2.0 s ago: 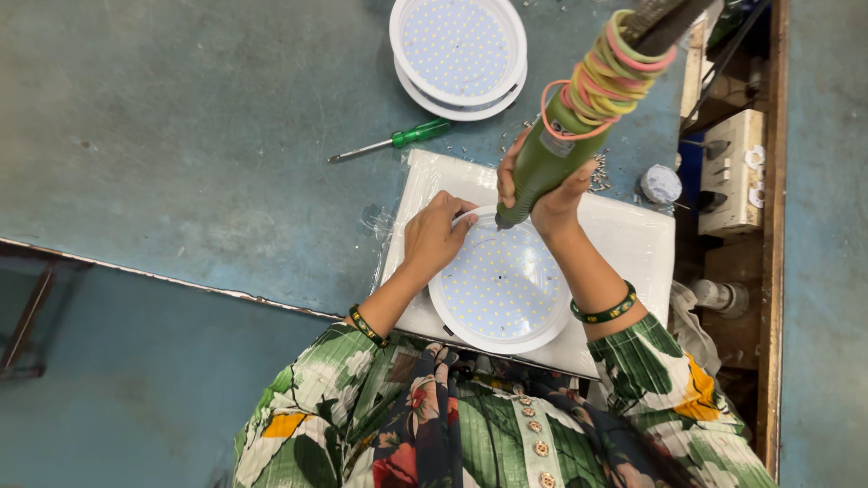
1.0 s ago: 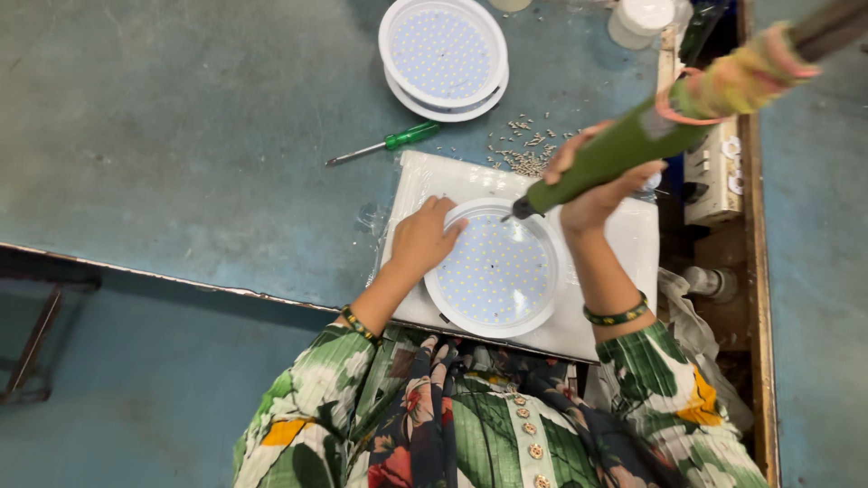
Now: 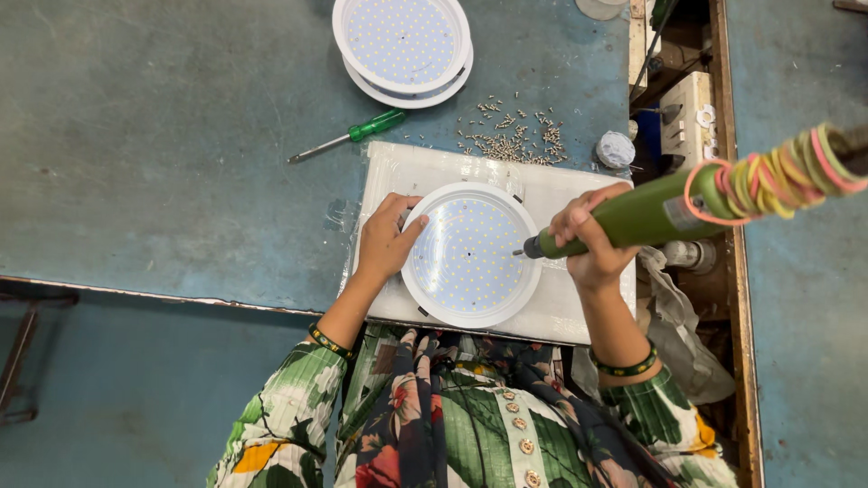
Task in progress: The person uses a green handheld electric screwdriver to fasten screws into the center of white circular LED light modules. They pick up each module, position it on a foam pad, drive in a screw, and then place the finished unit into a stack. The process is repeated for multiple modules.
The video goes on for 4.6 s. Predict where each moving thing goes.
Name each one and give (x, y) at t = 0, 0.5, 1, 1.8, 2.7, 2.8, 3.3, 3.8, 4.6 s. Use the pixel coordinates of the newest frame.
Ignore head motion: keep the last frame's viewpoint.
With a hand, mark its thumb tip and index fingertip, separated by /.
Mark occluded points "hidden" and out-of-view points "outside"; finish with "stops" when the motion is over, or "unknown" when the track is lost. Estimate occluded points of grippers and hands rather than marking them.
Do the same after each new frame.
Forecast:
green electric screwdriver: (651, 214) (649, 222) (647, 214) (630, 237) (786, 163) (823, 149) stops
white round LED module: (471, 255) (467, 258) (467, 257) (465, 257) (430, 161) (410, 88) (406, 14) (411, 26) (411, 26)
left hand: (426, 221)/(423, 203) (424, 221)/(423, 206) (423, 222)/(422, 207) (424, 221)/(422, 206) (368, 137)/(362, 134) (346, 72)/(337, 76) outside/(336, 9) outside (289, 42)/(273, 41)
right hand: (578, 211)/(594, 205) (584, 216)/(599, 211) (586, 212)/(597, 206) (560, 230)/(576, 224) (630, 240)/(680, 215) (600, 245)/(641, 220) (503, 249)/(506, 232) (504, 254)/(508, 247) (508, 248)/(510, 243)

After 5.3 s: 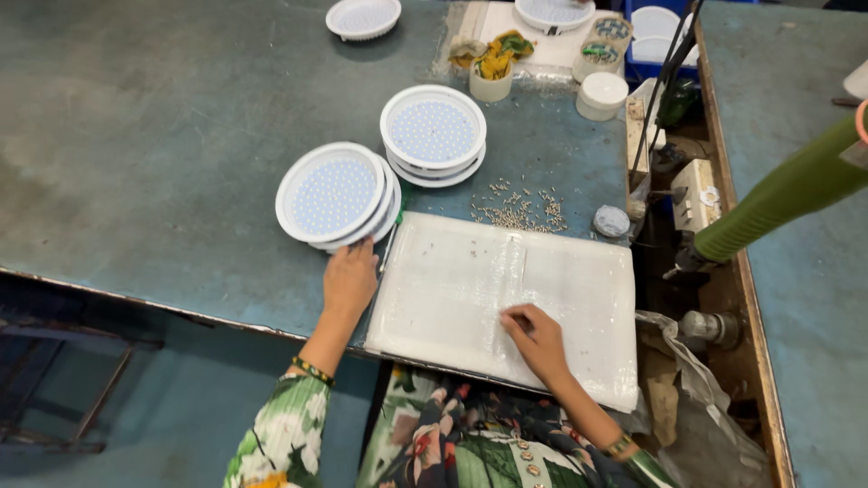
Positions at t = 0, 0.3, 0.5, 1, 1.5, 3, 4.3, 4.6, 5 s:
white round LED module: (330, 192) (344, 192) (351, 195) (341, 195) (489, 303) (502, 308) stops
left hand: (377, 261)/(370, 238) (332, 241)/(327, 232) (311, 216)/(296, 219) (296, 213)/(288, 211) (436, 296)/(433, 290) (501, 359)/(534, 315) (490, 356)/(531, 316) (490, 358)/(531, 319) (487, 362)/(527, 322)
right hand: (506, 321)/(506, 317) (572, 357)/(574, 351) (579, 348)/(579, 345) (570, 340)/(572, 336) (560, 327)/(546, 316) (566, 328)/(546, 330) stops

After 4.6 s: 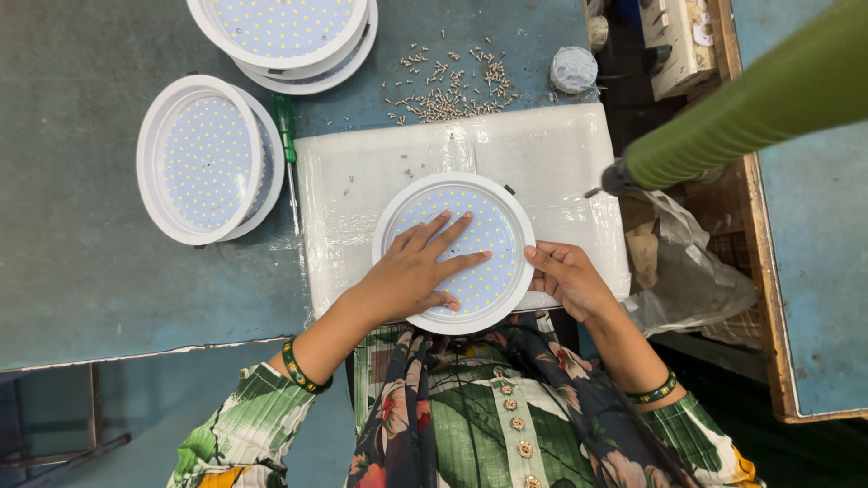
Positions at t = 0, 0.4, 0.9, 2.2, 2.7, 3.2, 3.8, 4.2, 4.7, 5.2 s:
green electric screwdriver: (759, 106) (759, 106) (804, 4) (669, 245) (643, 256) (632, 241) (604, 244) (577, 271) (600, 251) (546, 285)
white round LED module: (453, 252) (454, 255) (444, 258) (444, 258) (444, 258) (440, 256) (440, 256) (440, 257) (424, 276) (407, 291)
left hand: (454, 312)/(489, 256) (452, 314)/(486, 259) (386, 179)/(392, 166) (473, 263)/(478, 250) (476, 263)/(483, 245) (481, 287)/(484, 239) (484, 289)/(486, 242) (483, 288)/(487, 242) (476, 284)/(478, 243) (338, 196)/(329, 193)
right hand: (530, 248)/(510, 252) (532, 248)/(512, 255) (784, 113)/(730, 111) (783, 253)/(625, 183) (744, 268)/(608, 190) (721, 255)/(607, 184) (670, 267)/(587, 186) (652, 291)/(565, 215) (703, 259)/(585, 199) (628, 292)/(537, 213)

